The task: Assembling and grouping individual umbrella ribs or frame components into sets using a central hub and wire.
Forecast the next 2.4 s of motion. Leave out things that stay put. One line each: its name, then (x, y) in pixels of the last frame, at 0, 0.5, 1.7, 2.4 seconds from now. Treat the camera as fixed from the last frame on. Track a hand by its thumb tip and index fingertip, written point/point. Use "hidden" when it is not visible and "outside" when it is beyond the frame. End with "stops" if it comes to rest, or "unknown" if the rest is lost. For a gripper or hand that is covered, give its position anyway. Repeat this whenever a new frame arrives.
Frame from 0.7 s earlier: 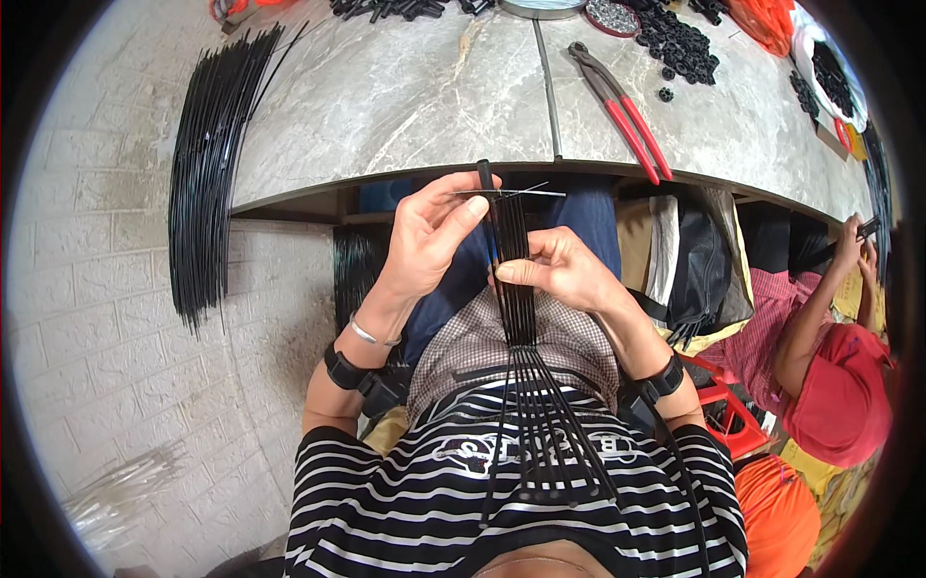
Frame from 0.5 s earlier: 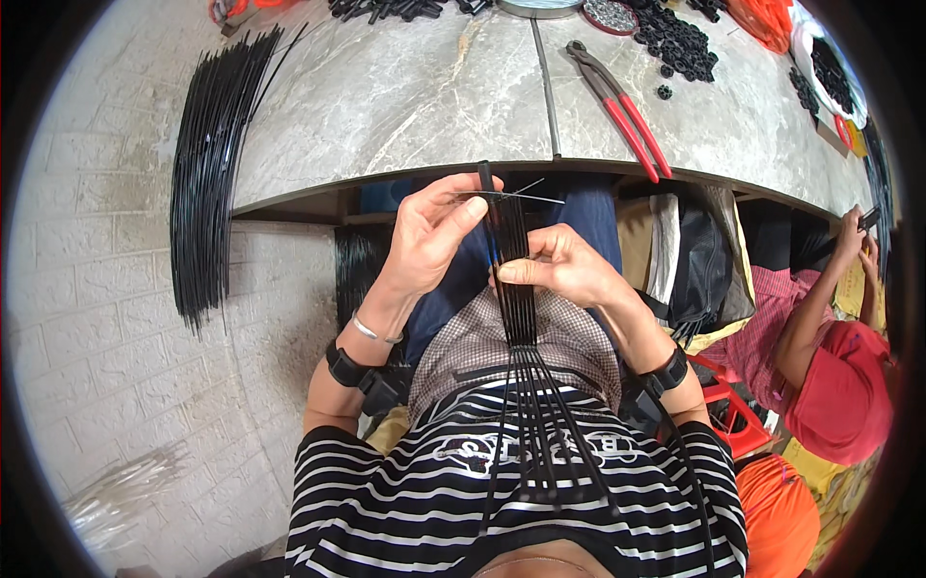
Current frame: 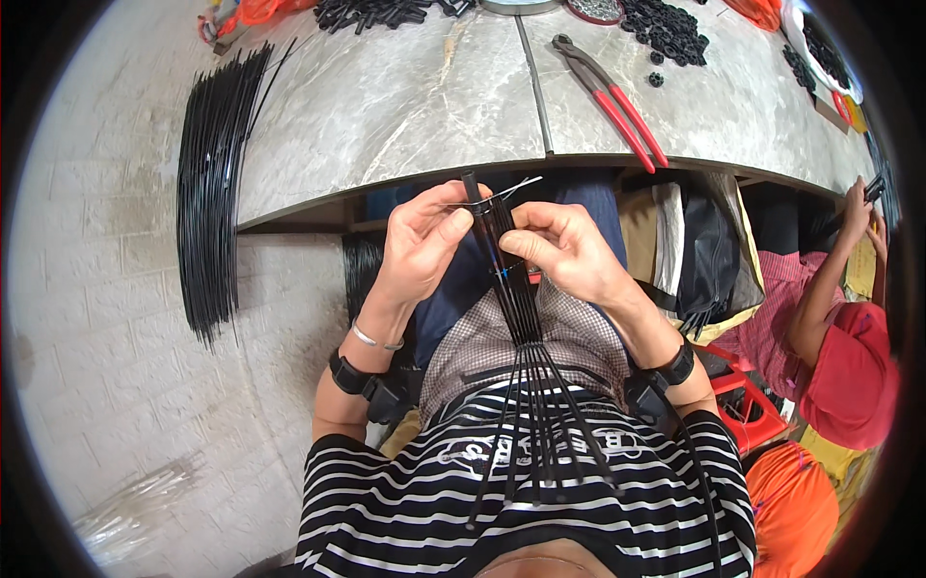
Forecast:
black umbrella rib assembly with hub and wire: (515, 293) (513, 290) (563, 228) (531, 258)
left hand: (466, 219)/(482, 189) (460, 218)/(475, 185) (553, 162)/(553, 116) (538, 192)/(547, 162)
right hand: (504, 242)/(500, 242) (499, 237)/(495, 239) (585, 192)/(578, 181) (546, 228)/(546, 219)

